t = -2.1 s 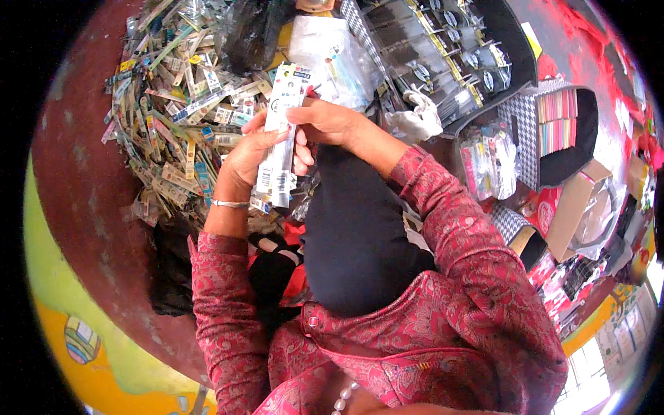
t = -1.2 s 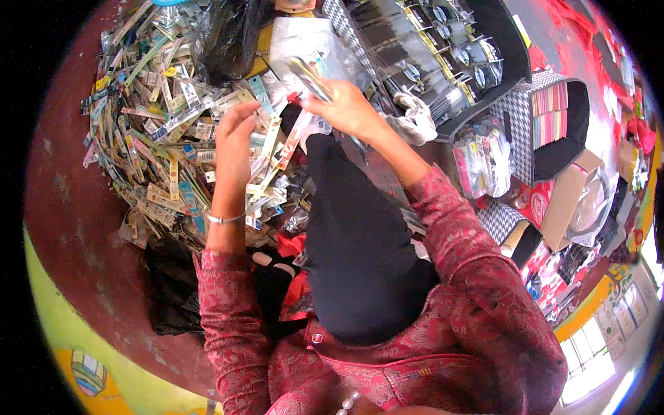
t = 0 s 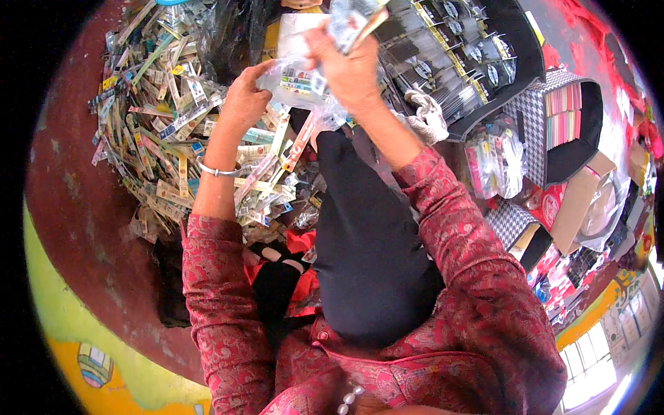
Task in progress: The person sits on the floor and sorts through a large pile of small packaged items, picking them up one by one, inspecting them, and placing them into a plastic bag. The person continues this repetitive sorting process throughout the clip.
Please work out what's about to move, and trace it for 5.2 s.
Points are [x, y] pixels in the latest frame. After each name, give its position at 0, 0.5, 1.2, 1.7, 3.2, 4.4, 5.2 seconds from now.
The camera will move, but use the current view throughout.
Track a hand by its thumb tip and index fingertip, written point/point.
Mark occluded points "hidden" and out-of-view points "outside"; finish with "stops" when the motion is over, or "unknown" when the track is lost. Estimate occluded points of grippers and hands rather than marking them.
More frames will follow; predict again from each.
bundle of pen refill packets: [354, 21] [302, 86] [314, 108] [319, 106] [322, 109] hidden hidden
clear plastic bag of refills: [301, 85] [306, 83] [319, 103] [329, 111] [318, 113] [264, 167] [206, 168]
white refill packet with blue corner: hidden hidden hidden hidden hidden [210, 121] [250, 88]
left hand: [265, 94]/[274, 65] [253, 98]/[248, 61] [265, 124]/[266, 85] [275, 124]/[280, 82] [272, 128]/[280, 84] [211, 283]/[184, 252] unknown
right hand: [303, 43]/[308, 41] [316, 90]/[315, 84] [326, 111]/[329, 109] [343, 112]/[347, 105] [346, 128]/[356, 105] [275, 85]/[287, 72] [261, 97]/[281, 78]

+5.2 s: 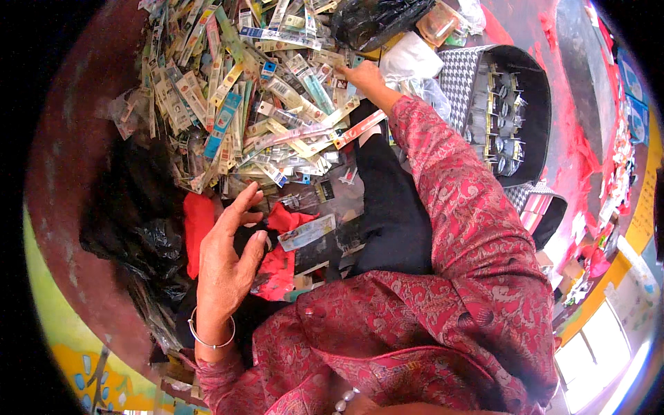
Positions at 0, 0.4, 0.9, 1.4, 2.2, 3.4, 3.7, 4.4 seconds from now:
white refill packet with blue corner: [332, 58] [337, 59] [359, 97] [286, 171] [228, 158] [212, 178] [211, 174] [232, 154]
black-and-white printed refill packet: hidden hidden hidden [236, 97] [245, 145] [222, 181] [222, 178] [260, 154]
light teal refill packet: [316, 90] [316, 90] [316, 90] [316, 90] [316, 90] [331, 87] [321, 107] [267, 199]
right hand: [338, 72]/[359, 70] [350, 72]/[367, 69] [367, 56]/[366, 58] [266, 124]/[272, 128] [259, 163]/[271, 169] [346, 49]/[346, 50] [331, 62]/[329, 65] [260, 121]/[263, 125]

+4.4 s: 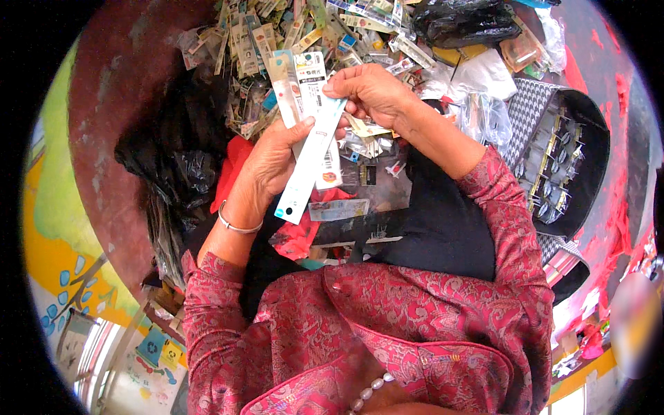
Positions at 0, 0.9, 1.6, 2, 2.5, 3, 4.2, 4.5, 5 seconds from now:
white refill packet with blue corner: [289, 109] [255, 119] hidden hidden hidden hidden hidden hidden hidden
black-and-white printed refill packet: [316, 116] [266, 122] [258, 123] [258, 117] [318, 131] [272, 122] [260, 118] [280, 115] hidden
light teal refill packet: [310, 158] [269, 128] [260, 128] [259, 125] [307, 142] [269, 133] [258, 129] [271, 129] [276, 114]
slim white refill packet: hidden [422, 51] [405, 55] [388, 101] [354, 143] [305, 74] [293, 121] hidden hidden
white refill packet with yellow stripe: hidden hidden hidden hidden hidden hidden [414, 67] [308, 134] [315, 136]
left hand: [312, 115]/[331, 108] [275, 107]/[281, 110] [270, 108]/[277, 104] [278, 107]/[283, 102] [332, 148]/[343, 141] [281, 108]/[290, 98] [265, 110]/[277, 108] [284, 109]/[301, 108] [312, 120]/[311, 104]
right hand: [325, 86]/[328, 91] [302, 142]/[302, 151] [426, 55]/[427, 55] [415, 64]/[412, 60] [346, 97]/[344, 90] [344, 91]/[345, 93] [416, 60]/[408, 59] [311, 133]/[309, 143] [330, 109]/[329, 85]

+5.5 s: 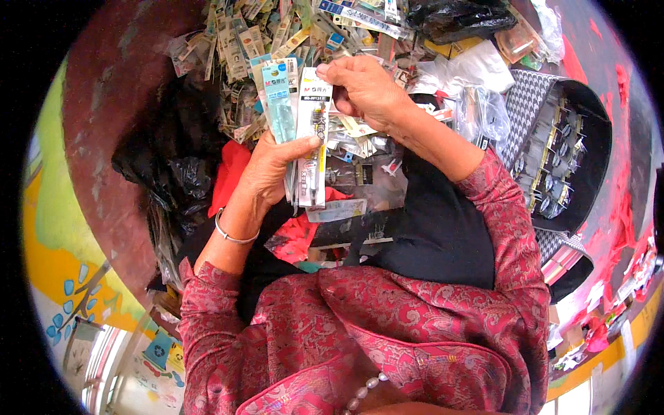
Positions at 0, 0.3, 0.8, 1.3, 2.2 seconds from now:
light teal refill packet: [282, 122] [279, 118] [215, 135] [212, 138] [218, 137]
white refill packet with yellow stripe: [312, 137] [307, 138] [240, 150] [239, 151] [247, 153]
long pink refill packet: hidden hidden [336, 108] [368, 61] hidden
left hand: [320, 140]/[317, 115] [311, 144]/[317, 136] [230, 115]/[237, 119] [228, 118]/[237, 119] [235, 120]/[243, 122]
right hand: [319, 68]/[321, 89] [320, 59]/[313, 80] [361, 110]/[370, 102] [380, 83]/[383, 86] [352, 122]/[363, 117]

